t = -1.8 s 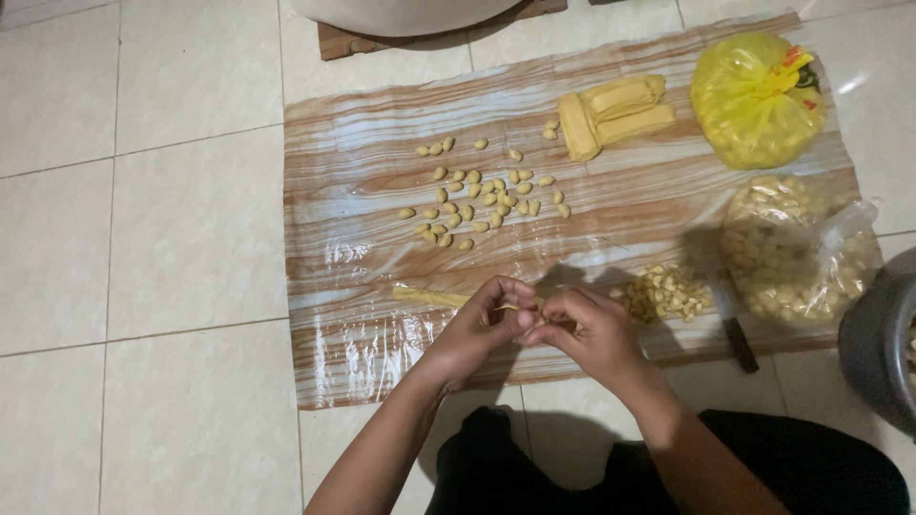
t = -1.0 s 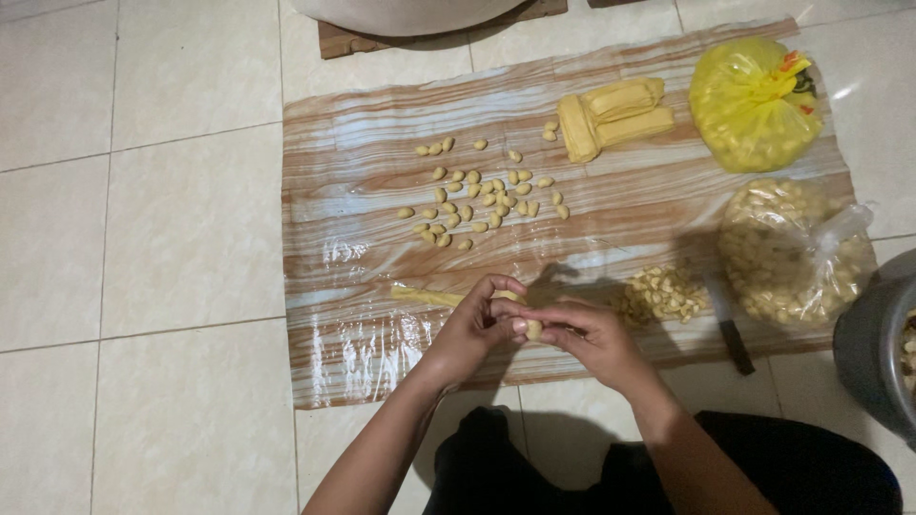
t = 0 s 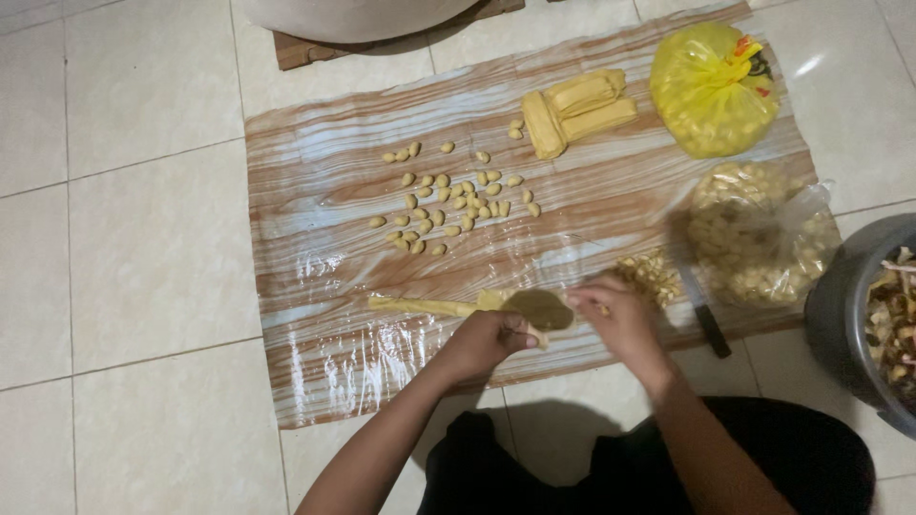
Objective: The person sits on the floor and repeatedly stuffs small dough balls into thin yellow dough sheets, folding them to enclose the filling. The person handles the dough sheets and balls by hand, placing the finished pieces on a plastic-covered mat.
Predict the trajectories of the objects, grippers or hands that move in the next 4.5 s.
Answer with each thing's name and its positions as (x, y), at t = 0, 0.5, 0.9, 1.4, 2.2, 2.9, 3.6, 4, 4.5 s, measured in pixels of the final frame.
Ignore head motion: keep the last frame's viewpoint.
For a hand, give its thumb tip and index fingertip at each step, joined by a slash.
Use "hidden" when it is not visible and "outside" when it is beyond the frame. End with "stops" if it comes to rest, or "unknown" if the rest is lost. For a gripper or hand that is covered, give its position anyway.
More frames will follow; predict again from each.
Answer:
small stuffed dough ball: hidden hidden (570, 303) (526, 319) (517, 334) (508, 337) (515, 246) stops
left hand: (533, 343)/(520, 346) (518, 325)/(519, 315) (547, 358)/(540, 339) (531, 339)/(523, 315) (515, 347)/(517, 327) (503, 326)/(500, 316) (528, 342)/(522, 340) (501, 310)/(499, 306) (486, 311)/(484, 300)
right hand: (576, 307)/(572, 298) (624, 286)/(631, 270) (584, 292)/(582, 289) (526, 326)/(542, 297) (524, 342)/(524, 329) (517, 346)/(515, 326) (572, 302)/(570, 288) (631, 270)/(629, 265) (655, 281)/(650, 272)

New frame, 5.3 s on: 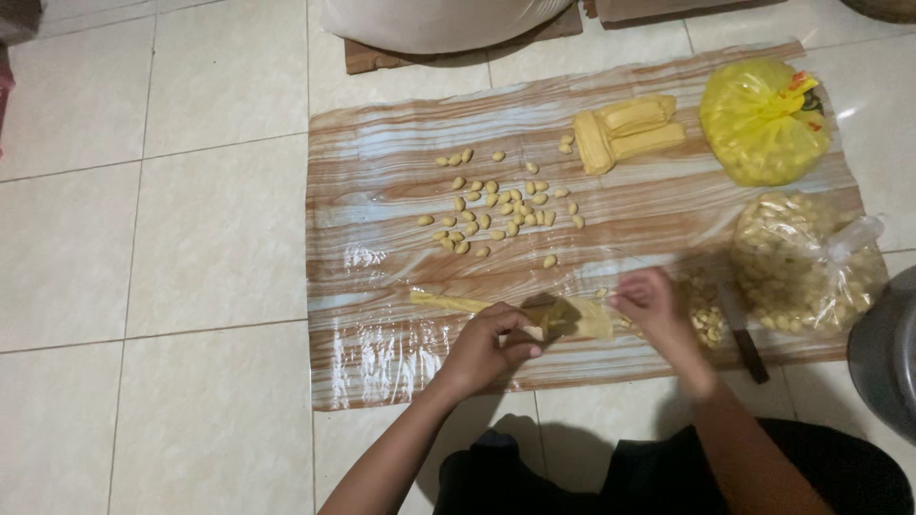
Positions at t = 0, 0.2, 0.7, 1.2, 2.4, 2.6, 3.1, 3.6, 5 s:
long thin yellow dough strip: (512, 312) (507, 313) (505, 319) (505, 301) (500, 288) (503, 290) (509, 296) (502, 283) (499, 290)
small stuffed dough ball: (610, 295) (549, 314) (550, 330) (543, 337) (544, 303) hidden hidden hidden hidden
left hand: (539, 352)/(535, 332) (544, 332)/(538, 319) (549, 335)/(553, 330) (544, 333)/(541, 327) (535, 295)/(538, 290) (530, 301)/(546, 276) (532, 319)/(526, 320) (534, 291)/(523, 272) (527, 298)/(524, 286)
right hand: (613, 301)/(623, 288) (554, 315)/(553, 308) (551, 343)/(549, 311) (548, 343)/(549, 336) (548, 319)/(549, 316) (562, 297)/(558, 288) (599, 287)/(598, 283) (546, 307)/(546, 295) (536, 319)/(534, 296)

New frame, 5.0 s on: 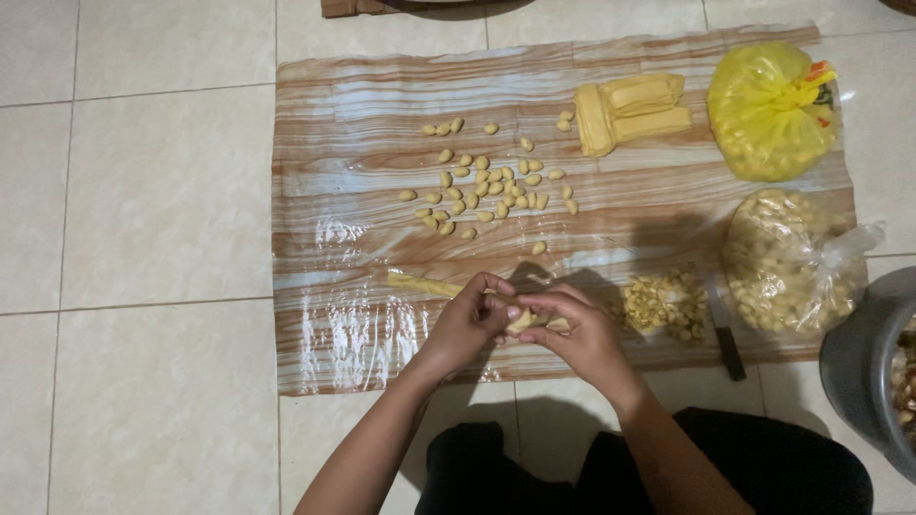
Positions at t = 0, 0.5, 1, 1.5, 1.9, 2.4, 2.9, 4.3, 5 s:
small stuffed dough ball: hidden hidden hidden hidden (553, 324) (538, 330) (538, 334) hidden (564, 154)
left hand: (518, 314)/(515, 297) (529, 316)/(526, 309) (531, 322)/(521, 319) (530, 323)/(520, 316) (550, 330)/(532, 309) (535, 328)/(538, 313) (538, 340)/(534, 330) (570, 339)/(578, 310) (513, 301)/(509, 295)
right hand: (526, 335)/(526, 309) (530, 327)/(532, 322) (624, 289)/(622, 287) (602, 333)/(602, 331) (555, 325)/(554, 313) (534, 342)/(534, 312) (540, 337)/(540, 328) (583, 308)/(578, 296) (597, 309)/(593, 304)

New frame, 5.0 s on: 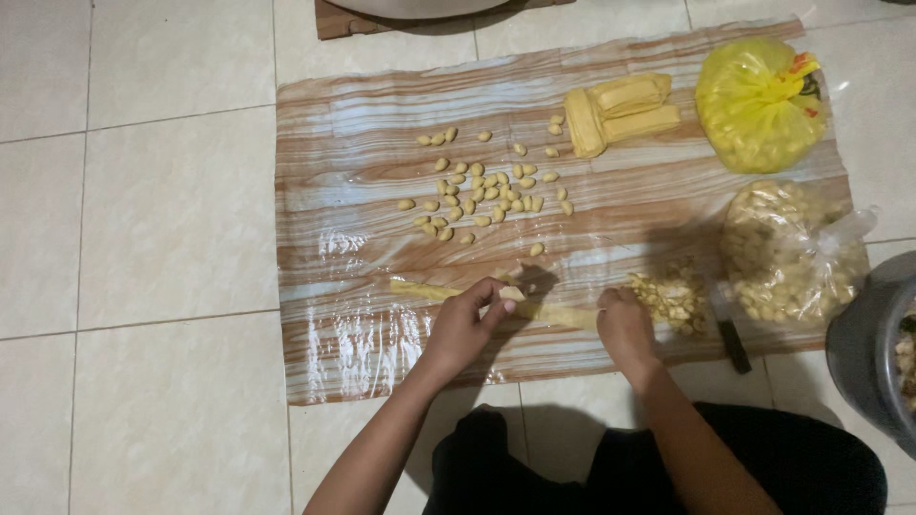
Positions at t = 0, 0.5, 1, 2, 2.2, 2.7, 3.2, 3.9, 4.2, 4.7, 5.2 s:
long thin yellow dough strip: (497, 300) (501, 304) (503, 308) (495, 307) (499, 310) (494, 310) (496, 307) (495, 307) (495, 307) (495, 307) (479, 313)
small stuffed dough ball: (535, 249) (541, 225) (532, 228) stops
small stuffed dough ball: hidden hidden hidden (549, 334) (536, 359) (545, 334) (545, 350) (528, 333) (567, 197) (543, 201) (543, 201)
left hand: (514, 300)/(511, 295) (512, 317)/(505, 307) (522, 326)/(511, 312) (536, 324)/(534, 306) (538, 342)/(530, 322) (542, 342)/(544, 322) (543, 340)/(545, 328) (518, 322)/(506, 285) (481, 319)/(466, 295) (393, 312)/(385, 302) (397, 297)/(394, 290)
right hand: (605, 307)/(600, 303) (551, 267)/(540, 248) (626, 275)/(622, 266) (538, 347)/(539, 322) (542, 358)/(538, 334) (552, 338)/(554, 320) (547, 354)/(563, 332) (531, 330)/(529, 314) (549, 227)/(551, 212) (518, 497)/(481, 479) (588, 381)/(568, 357)

